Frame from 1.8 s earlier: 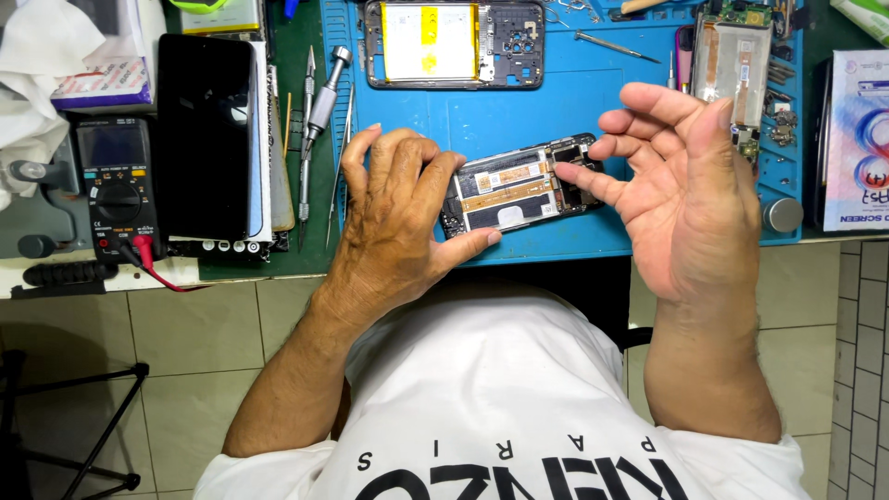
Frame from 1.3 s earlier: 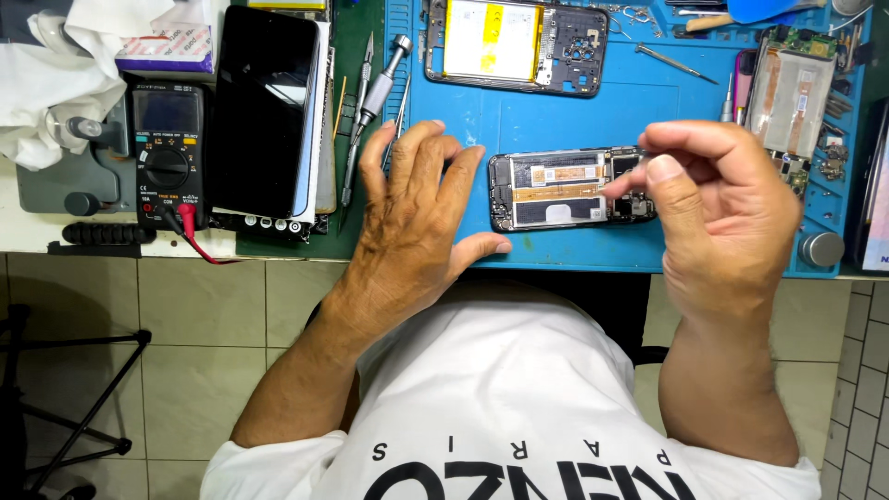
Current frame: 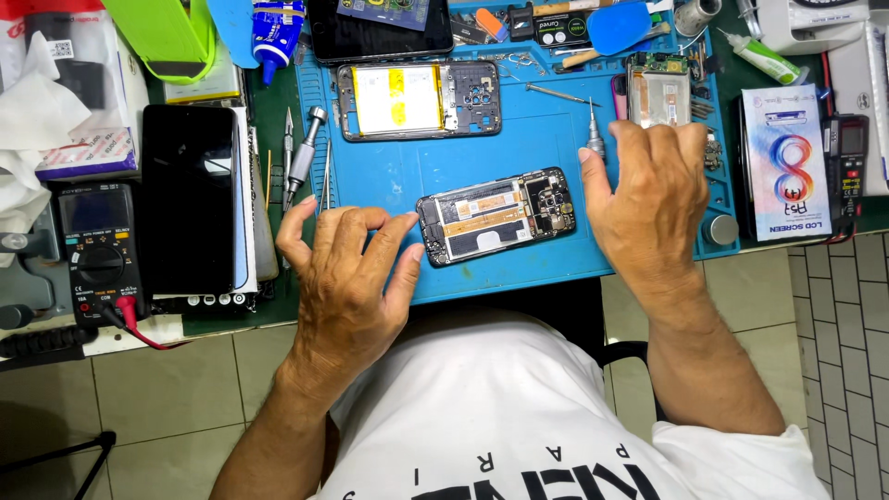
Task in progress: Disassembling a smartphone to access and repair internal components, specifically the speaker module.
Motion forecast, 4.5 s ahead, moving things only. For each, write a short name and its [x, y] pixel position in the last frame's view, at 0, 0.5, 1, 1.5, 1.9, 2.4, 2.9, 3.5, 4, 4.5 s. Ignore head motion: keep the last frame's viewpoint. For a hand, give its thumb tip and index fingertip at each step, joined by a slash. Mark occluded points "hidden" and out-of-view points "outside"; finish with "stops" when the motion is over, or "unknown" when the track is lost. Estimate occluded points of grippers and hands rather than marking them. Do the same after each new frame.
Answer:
gray precision screwdriver: [596, 142] [602, 155] [544, 133] [502, 186] [490, 203] [450, 240] hidden hidden hidden hidden
left hand: [416, 242]/[411, 221] [438, 259]/[409, 217] [454, 273]/[405, 213] [450, 272]/[399, 213] stops
right hand: [581, 154]/[613, 128] [589, 155]/[588, 132] [530, 135]/[533, 99] [472, 204]/[484, 143] [464, 222]/[472, 166] [432, 251]/[462, 238] [444, 261]/[419, 235] [435, 249]/[448, 235] [438, 253]/[452, 236] [444, 256]/[429, 227]

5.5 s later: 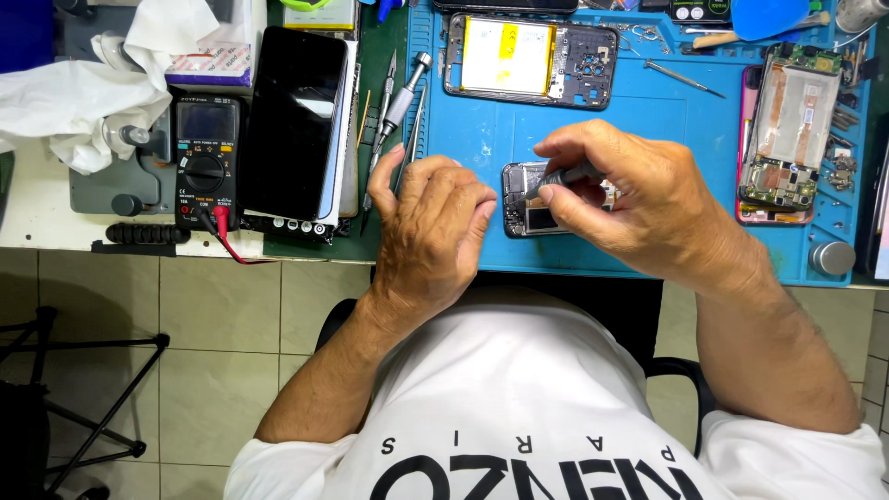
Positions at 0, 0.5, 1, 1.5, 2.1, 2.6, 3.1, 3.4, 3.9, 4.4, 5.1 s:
gray precision screwdriver: [569, 176] [540, 187] hidden hidden [532, 188] [544, 181] [558, 177] [626, 188] [630, 221] [634, 222] [641, 191]
left hand: [490, 200]/[488, 201] [483, 197]/[481, 205] [476, 196]/[475, 203] [476, 200]/[478, 201] [481, 203]/[483, 204] [485, 202]/[484, 204] [489, 202]/[489, 204] [482, 187]/[476, 191] [646, 85]/[629, 84] [654, 60]/[631, 79] [524, 84]/[525, 91]
right hand: [548, 190]/[545, 157] [524, 197]/[529, 180] [528, 211]/[510, 192] [526, 201]/[507, 178] [525, 210]/[515, 183] [546, 189]/[537, 180] [545, 190]/[544, 175] [607, 197]/[613, 176] [615, 228]/[626, 208] [619, 231]/[626, 214] [624, 193]/[637, 176]

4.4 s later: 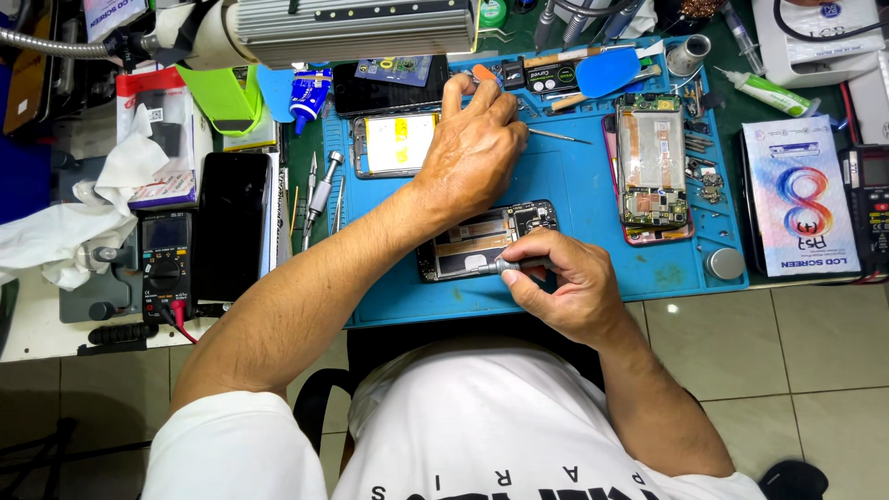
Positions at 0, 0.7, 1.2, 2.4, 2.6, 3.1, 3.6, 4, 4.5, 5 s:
opened smartphone chassis with orange flex cables: [488, 242] [488, 242] [488, 242] [457, 259] [458, 258] [460, 254] [461, 252] [467, 244] [482, 241] [490, 239]
gray precision screwdriver: [517, 264] [519, 237] [444, 228] hidden hidden hidden hidden [406, 232] [410, 228] [434, 220]
left hand: [513, 131]/[503, 147] [393, 172]/[397, 176] [421, 290]/[384, 256] [404, 282]/[389, 261] [405, 283]/[388, 259] [407, 285]/[392, 261] [407, 285]/[391, 262] [409, 284]/[392, 264] [413, 284]/[396, 264] [415, 283]/[400, 266]
right hand: [506, 274]/[508, 258] [506, 241]/[514, 225] [438, 230]/[443, 219] [391, 242]/[396, 235] [390, 245]/[382, 227] [395, 238]/[382, 228] [409, 237]/[385, 227] [399, 245]/[395, 222] [415, 237]/[393, 222] [439, 227]/[431, 217]

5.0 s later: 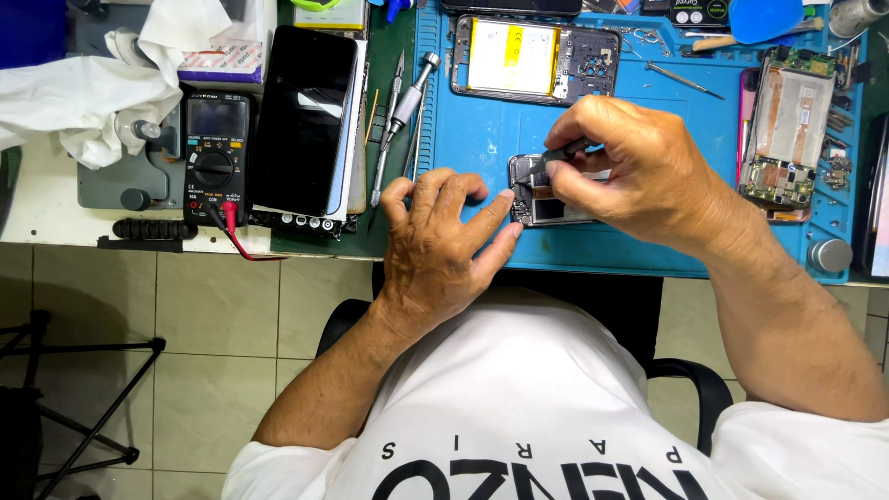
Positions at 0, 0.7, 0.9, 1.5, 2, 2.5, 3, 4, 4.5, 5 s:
gray precision screwdriver: [561, 154] [585, 143] [599, 163] [611, 185] [611, 187] [597, 189] stops
left hand: [516, 223]/[508, 201] [515, 217]/[505, 199] [505, 190]/[500, 184] [499, 157]/[495, 185] [517, 156]/[509, 177] [516, 174]/[505, 172] [519, 171]/[505, 175] [513, 172]/[503, 177] [509, 166]/[501, 173] [491, 165]/[486, 166]
right hand: [563, 163]/[559, 150] [570, 147]/[584, 132] [578, 165]/[594, 151] [596, 186]/[612, 175] stops

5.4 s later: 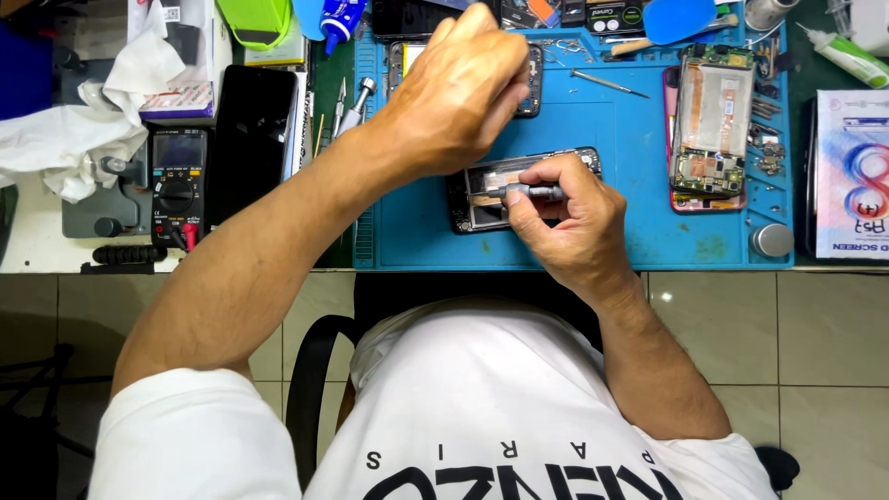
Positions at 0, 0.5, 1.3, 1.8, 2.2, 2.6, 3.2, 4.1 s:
opened smartphone chassis with orange flex cables: [524, 190] [524, 190] [514, 191] [508, 191] [503, 190] [499, 191] [499, 187] [490, 191]
gray precision screwdriver: [522, 192] [533, 193] [528, 177] [514, 177] [517, 174] [522, 174] [503, 172] [513, 166]
left hand: [522, 92]/[504, 93] [636, 98]/[634, 86] [473, 230]/[453, 157] [466, 217]/[451, 166] [469, 224]/[449, 161] [463, 214]/[446, 172] [431, 175]/[437, 146] [469, 209]/[461, 157]
right hand: [512, 194]/[526, 179] [518, 195]/[528, 187] [514, 178]/[526, 163] [509, 174]/[517, 164] [510, 169]/[518, 162] [511, 169]/[519, 162] [503, 176]/[510, 156] [492, 173]/[517, 119]

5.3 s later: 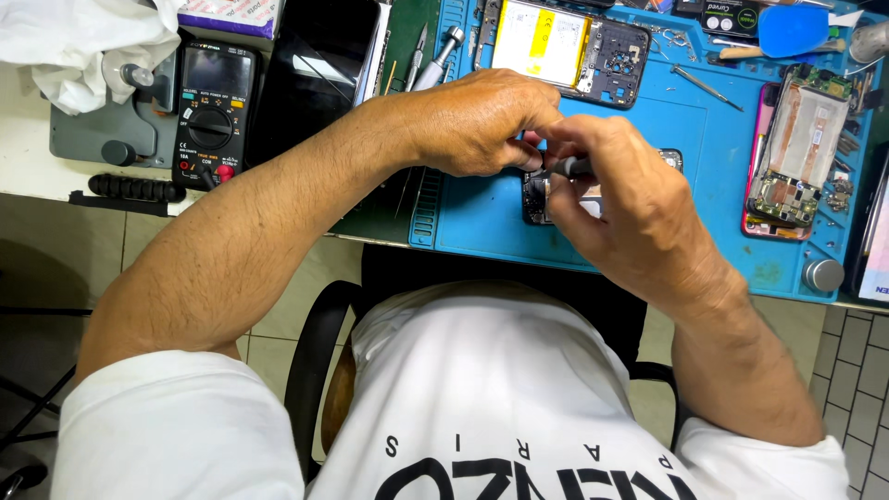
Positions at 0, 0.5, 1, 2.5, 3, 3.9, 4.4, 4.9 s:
opened smartphone chassis with orange flex cables: [594, 187] [570, 194] [574, 193] [595, 187] [600, 185] stops
gray precision screwdriver: [567, 165] hidden hidden [613, 184] [559, 220] [547, 226] [552, 229] [559, 224]
right hand: [561, 173]/[558, 132] [559, 176]/[532, 128] [566, 183]/[546, 166] [608, 199]/[594, 170] [555, 214]/[552, 206] [547, 214]/[554, 216] [545, 221]/[554, 212] [558, 211]/[564, 214]

